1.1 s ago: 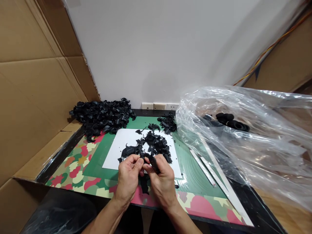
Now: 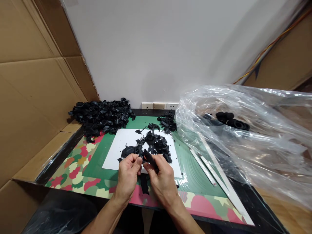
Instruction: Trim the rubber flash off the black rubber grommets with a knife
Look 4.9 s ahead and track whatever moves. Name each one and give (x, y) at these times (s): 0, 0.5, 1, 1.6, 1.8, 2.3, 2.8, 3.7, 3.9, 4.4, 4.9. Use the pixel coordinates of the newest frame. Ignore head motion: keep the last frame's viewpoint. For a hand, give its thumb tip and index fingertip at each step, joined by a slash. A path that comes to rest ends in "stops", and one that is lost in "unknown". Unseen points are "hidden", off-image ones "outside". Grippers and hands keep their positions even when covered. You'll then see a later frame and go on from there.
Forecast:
black ribbed rubber grommet: (143, 159) (145, 158) (145, 158) (146, 159) (146, 160) (148, 162) stops
black-handled trimming knife: (152, 162) (155, 159) (156, 160) (161, 156) (161, 156) (161, 153) (161, 153) (160, 154) (160, 154) (164, 152) (162, 153)
left hand: (144, 155)/(142, 164) (145, 155)/(142, 165) (144, 154)/(143, 163) (146, 153)/(143, 164) (146, 155)/(143, 165) (149, 155)/(146, 163) (149, 155)/(146, 165) (149, 155)/(145, 166) (149, 155)/(145, 165) (151, 154)/(145, 164) (150, 157)/(147, 166)
right hand: (148, 163)/(144, 160) (146, 164)/(146, 162) (144, 164)/(146, 164) (149, 159)/(151, 159) (149, 159)/(153, 160) (150, 162)/(156, 161) stops

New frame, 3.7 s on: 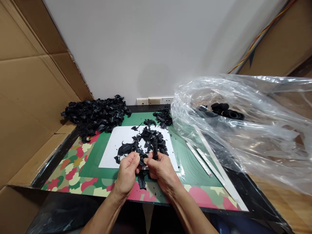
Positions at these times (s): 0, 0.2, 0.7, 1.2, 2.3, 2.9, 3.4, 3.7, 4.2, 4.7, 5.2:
black-handled trimming knife: (155, 150) (155, 150) (159, 148) (156, 150) (158, 149) (160, 151) (175, 155) (155, 156) (157, 156) (155, 162) (178, 156)
left hand: (143, 153)/(141, 163) (143, 152)/(140, 163) (145, 151)/(140, 162) (144, 154)/(143, 164) (141, 151)/(141, 157) (144, 162)/(140, 151) (142, 165)/(139, 154) (145, 167)/(143, 154) (146, 165)/(144, 156) (143, 160)/(143, 156) (144, 163)/(144, 160)
right hand: (144, 159)/(151, 159) (145, 161)/(151, 160) (148, 156)/(153, 157) (146, 158)/(152, 158) (145, 156)/(152, 157) (148, 151)/(150, 154) (164, 151)/(163, 163) (142, 160)/(146, 166) (144, 158)/(149, 163) (144, 158)/(147, 164) (164, 158)/(160, 157)

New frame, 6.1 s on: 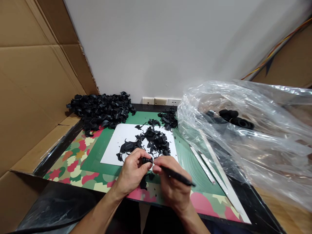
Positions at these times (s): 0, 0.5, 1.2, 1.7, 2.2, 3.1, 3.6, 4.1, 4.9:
black-handled trimming knife: (175, 175) (193, 161) (186, 161) (179, 158) (179, 159) (179, 158) (182, 161) (179, 161) (190, 161)
right hand: (159, 162)/(155, 163) (175, 156)/(173, 156) (168, 159)/(165, 159) (165, 156)/(162, 158) (163, 156)/(161, 159) (164, 155)/(162, 158) (165, 159)/(162, 159) (162, 159)/(160, 159) (173, 155)/(169, 156)

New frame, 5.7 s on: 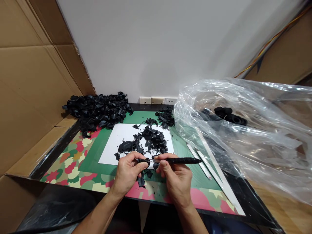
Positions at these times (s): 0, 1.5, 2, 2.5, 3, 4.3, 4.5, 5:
black ribbed rubber grommet: (144, 162) (148, 167) stops
black-handled trimming knife: (178, 161) (177, 174) (177, 162) (177, 163) (192, 168) (176, 165) (168, 188) (185, 162)
left hand: (148, 163)/(145, 160) (152, 167)/(149, 165) (152, 166)/(148, 164) (151, 166)/(148, 164) (155, 170)/(151, 168) (152, 168)/(150, 164) (155, 169)/(152, 167) (155, 170)/(150, 166)
right hand: (161, 158)/(159, 158) (161, 160)/(157, 162) (160, 160)/(158, 160) (159, 162)/(157, 162) (169, 158)/(167, 158) (158, 165)/(155, 164) (156, 169)/(150, 170) (166, 160)/(163, 160)

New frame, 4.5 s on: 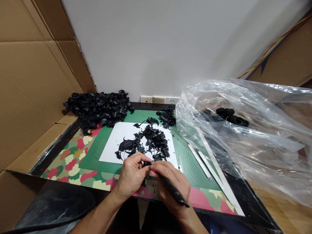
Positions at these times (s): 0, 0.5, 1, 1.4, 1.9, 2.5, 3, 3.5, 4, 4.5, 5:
black-handled trimming knife: (170, 187) (186, 161) (179, 162) (173, 156) (178, 157) (184, 155) (162, 155) (170, 154) (178, 163) (176, 163) (199, 165)
left hand: (156, 168)/(153, 166) (155, 169)/(151, 165) (156, 169)/(152, 165) (153, 167)/(153, 165) (151, 164)/(148, 158) (152, 165)/(147, 160) (150, 165)/(147, 157) (146, 162)/(143, 158) (148, 164)/(145, 160) (151, 166)/(146, 161) (153, 172)/(147, 167)
right hand: (157, 168)/(151, 168) (167, 159)/(164, 160) (162, 161)/(159, 162) (162, 157)/(160, 163) (169, 155)/(165, 157) (168, 154)/(165, 159) (150, 156)/(153, 164) (158, 154)/(156, 157) (162, 160)/(159, 158) (161, 160)/(158, 159) (175, 154)/(173, 155)

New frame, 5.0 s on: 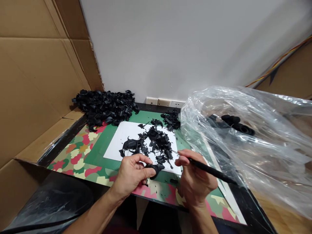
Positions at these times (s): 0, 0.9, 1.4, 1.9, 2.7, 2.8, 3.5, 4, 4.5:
black ribbed rubber grommet: (152, 169) (146, 159) (148, 153) (149, 151) (148, 151) (148, 151) (148, 153) stops
black-handled trimming knife: (205, 168) (174, 154) (163, 150) (164, 147) (163, 149) (163, 149) (163, 150) (162, 150) (188, 154)
left hand: (158, 171)/(151, 166) (151, 163)/(146, 154) (150, 157)/(146, 148) (150, 154)/(147, 145) (150, 155)/(147, 146) (150, 155)/(149, 145) (150, 156)/(148, 150) stops
right hand: (181, 155)/(179, 156) (164, 155)/(161, 161) (153, 151)/(153, 158) (156, 148)/(156, 155) (153, 149)/(154, 156) (154, 149)/(154, 156) (153, 150)/(154, 158) (153, 149)/(153, 156) (172, 150)/(166, 150)

